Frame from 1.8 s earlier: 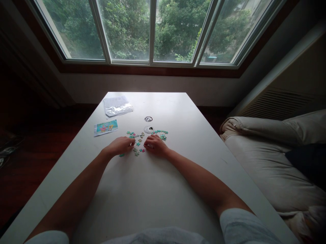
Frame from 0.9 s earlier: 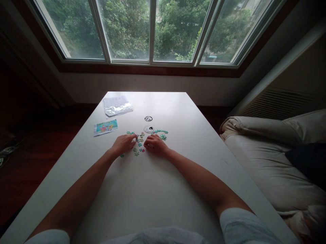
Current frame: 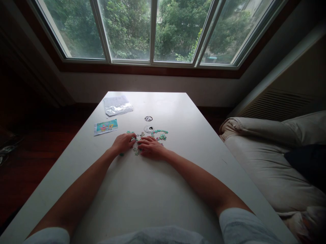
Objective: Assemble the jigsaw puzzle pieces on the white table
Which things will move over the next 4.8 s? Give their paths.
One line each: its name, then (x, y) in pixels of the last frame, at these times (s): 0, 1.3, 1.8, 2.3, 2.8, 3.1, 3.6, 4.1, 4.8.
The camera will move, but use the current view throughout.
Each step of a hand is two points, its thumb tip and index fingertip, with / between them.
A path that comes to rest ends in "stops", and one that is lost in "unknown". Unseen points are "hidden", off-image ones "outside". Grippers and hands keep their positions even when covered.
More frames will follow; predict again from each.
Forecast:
left hand: (135, 141)/(136, 138) (130, 134)/(129, 134) (123, 131)/(122, 133) (126, 134)/(124, 135) (126, 142)/(126, 141) (122, 141)/(123, 141) (123, 145)/(122, 143) (125, 149)/(125, 147) (133, 143)/(132, 142)
right hand: (142, 154)/(139, 150) (144, 146)/(144, 146) stops

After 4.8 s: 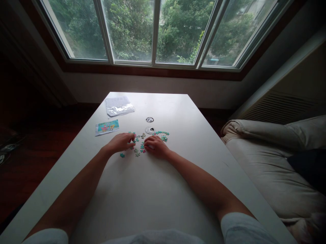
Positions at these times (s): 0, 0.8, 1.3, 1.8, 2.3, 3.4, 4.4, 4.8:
left hand: (134, 144)/(133, 142) (126, 147)/(125, 147) (122, 144)/(122, 144) (129, 145)/(129, 145) (131, 141)/(126, 141) (129, 143)/(130, 141) stops
right hand: (146, 147)/(145, 147) (145, 147)/(145, 147) (145, 147)/(145, 148) (145, 148)/(145, 148) (145, 147)/(145, 148) (165, 135)/(162, 135) (162, 135)/(161, 135) (162, 134)/(161, 135)

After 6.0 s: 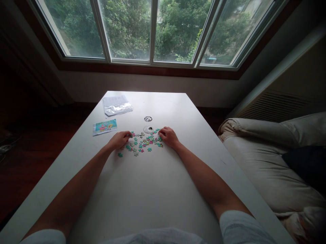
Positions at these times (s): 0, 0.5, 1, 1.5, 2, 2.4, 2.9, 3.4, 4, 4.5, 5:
left hand: (130, 137)/(132, 138) (130, 137)/(132, 138) (131, 138)/(130, 140) (129, 131)/(131, 128) (139, 128)/(141, 128) (147, 136)/(149, 134) (147, 140)/(148, 139) (147, 139)/(148, 137) (145, 140)/(147, 139) (142, 134)/(143, 133) (143, 134)/(143, 133)
right hand: (160, 133)/(159, 134) (160, 133)/(159, 134) (159, 139)/(159, 138) (158, 138)/(158, 138) (159, 136)/(157, 136) (166, 133)/(163, 131) (157, 140)/(157, 138) (158, 141)/(157, 140) (166, 136)/(164, 137) (164, 137)/(164, 137) (163, 135)/(163, 135)

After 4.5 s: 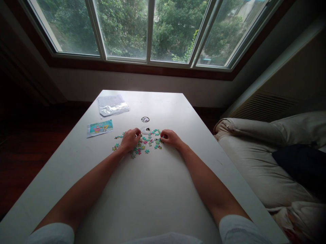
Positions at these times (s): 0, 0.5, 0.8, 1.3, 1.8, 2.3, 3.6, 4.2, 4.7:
left hand: (139, 136)/(141, 135) (140, 136)/(141, 135) (139, 136)/(141, 135) (139, 136)/(142, 136) (142, 139)/(147, 139) (139, 137)/(145, 133) (139, 137)/(145, 138) (134, 132)/(138, 131) (130, 131)/(133, 131)
right hand: (162, 139)/(162, 139) (160, 136)/(160, 137) (160, 136)/(160, 137) (160, 136)/(160, 137) (160, 136)/(160, 138) (157, 137)/(155, 136) (157, 137)/(155, 137) (157, 137)/(155, 134) (157, 137)/(154, 134)

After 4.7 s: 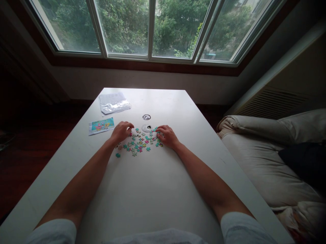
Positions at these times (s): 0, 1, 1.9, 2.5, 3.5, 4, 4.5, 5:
left hand: (131, 128)/(134, 129) (132, 125)/(135, 125) (129, 134)/(131, 134) (127, 133)/(130, 133) (122, 150)/(121, 149) (122, 149)/(121, 149) (121, 146)/(120, 149) (119, 150)/(118, 148)
right hand: (158, 135)/(156, 132) (153, 139)/(153, 139) stops

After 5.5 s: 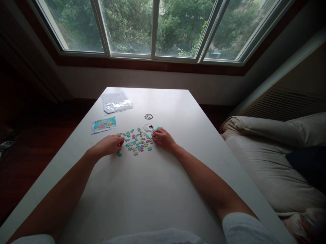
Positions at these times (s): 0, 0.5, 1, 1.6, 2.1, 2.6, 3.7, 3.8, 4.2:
pile of colorful jigsaw pieces: (140, 140) (140, 140) (140, 140) (141, 140) (142, 141) (142, 141) (147, 140) (146, 139) (144, 138)
left hand: (119, 148)/(120, 147) (122, 143)/(124, 146) (122, 138)/(123, 139) (135, 147)/(134, 135) unknown
right hand: (153, 139)/(153, 140) (153, 138)/(153, 139) (153, 138)/(153, 139) (153, 138)/(154, 130) (146, 146)/(148, 134) (148, 144)/(148, 134) (153, 141)/(151, 132) (153, 142)/(150, 135) (148, 152)/(144, 148)

